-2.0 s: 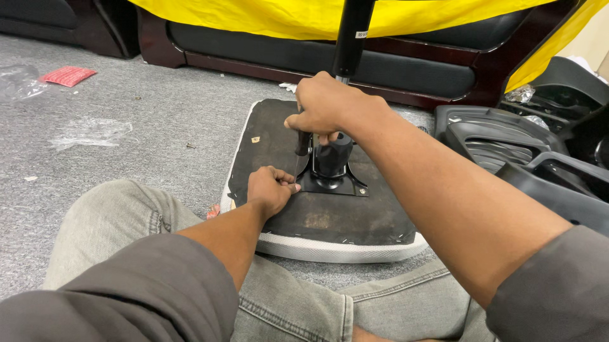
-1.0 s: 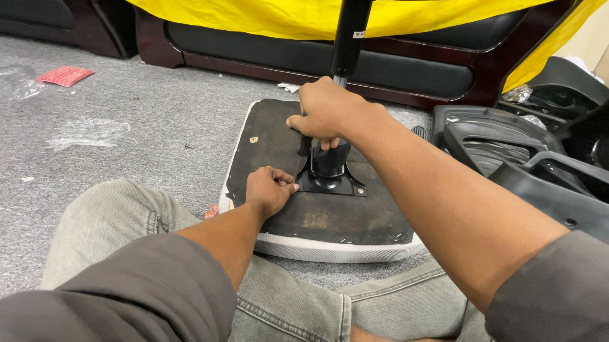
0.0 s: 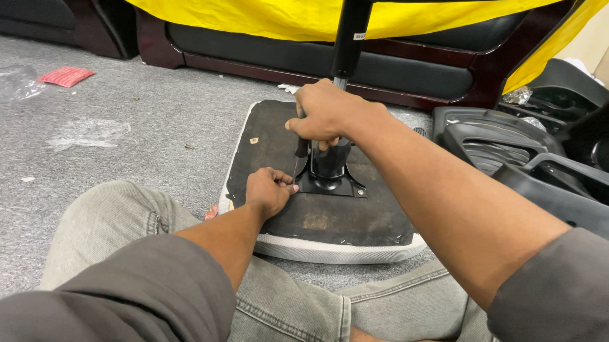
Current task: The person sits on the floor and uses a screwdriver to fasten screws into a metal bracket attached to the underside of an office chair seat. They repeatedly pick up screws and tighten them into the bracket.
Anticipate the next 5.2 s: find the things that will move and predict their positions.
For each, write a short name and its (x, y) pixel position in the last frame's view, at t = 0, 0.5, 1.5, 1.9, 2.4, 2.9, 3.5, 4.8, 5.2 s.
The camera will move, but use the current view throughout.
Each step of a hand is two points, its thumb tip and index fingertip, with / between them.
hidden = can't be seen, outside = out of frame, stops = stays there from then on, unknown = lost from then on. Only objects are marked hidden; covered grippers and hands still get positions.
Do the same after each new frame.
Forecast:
right hand: (294, 126)/(311, 120) (295, 128)/(310, 120) (299, 133)/(302, 117) (306, 131)/(310, 117) (300, 127)/(324, 130) (293, 125)/(321, 132) (286, 128)/(305, 117) (297, 128)/(322, 131) (295, 126)/(320, 131)

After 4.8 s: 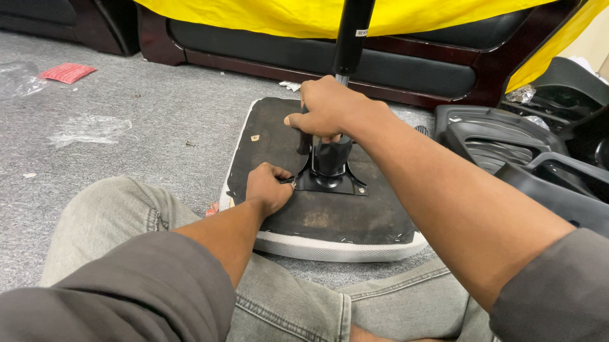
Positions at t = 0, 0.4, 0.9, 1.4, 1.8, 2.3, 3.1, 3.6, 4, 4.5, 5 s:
right hand: (298, 126)/(323, 129) (296, 123)/(321, 129) (295, 121)/(318, 127) (294, 116)/(322, 126) (294, 121)/(316, 130) (306, 122)/(309, 117) (305, 128)/(308, 114) (303, 126)/(306, 109) (297, 120)/(321, 129) (295, 114)/(323, 127) (297, 116)/(324, 132)

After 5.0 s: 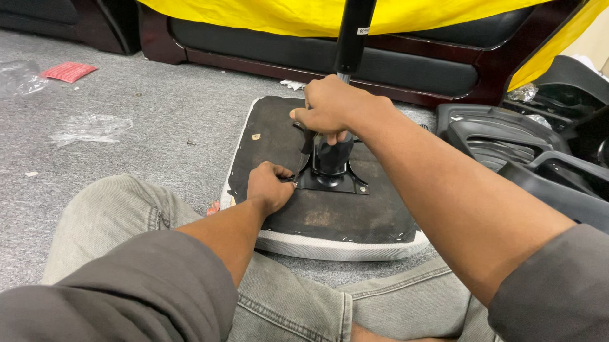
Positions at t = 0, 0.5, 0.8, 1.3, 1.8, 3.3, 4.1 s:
right hand: (299, 115)/(325, 130) (302, 118)/(330, 129) (321, 126)/(313, 115) (316, 129)/(302, 114) (298, 132)/(304, 115) (304, 132)/(303, 118) (299, 128)/(305, 113)

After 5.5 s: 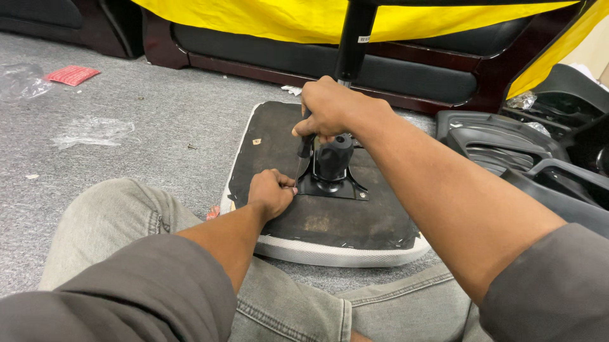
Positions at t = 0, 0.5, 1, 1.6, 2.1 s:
black-handled screwdriver: (305, 146) (303, 147) (301, 145) (300, 148) (357, 152)
right hand: (298, 135)/(322, 131) (312, 126)/(320, 134) (299, 136)/(311, 134) (292, 135)/(312, 135) (382, 143)/(376, 150)

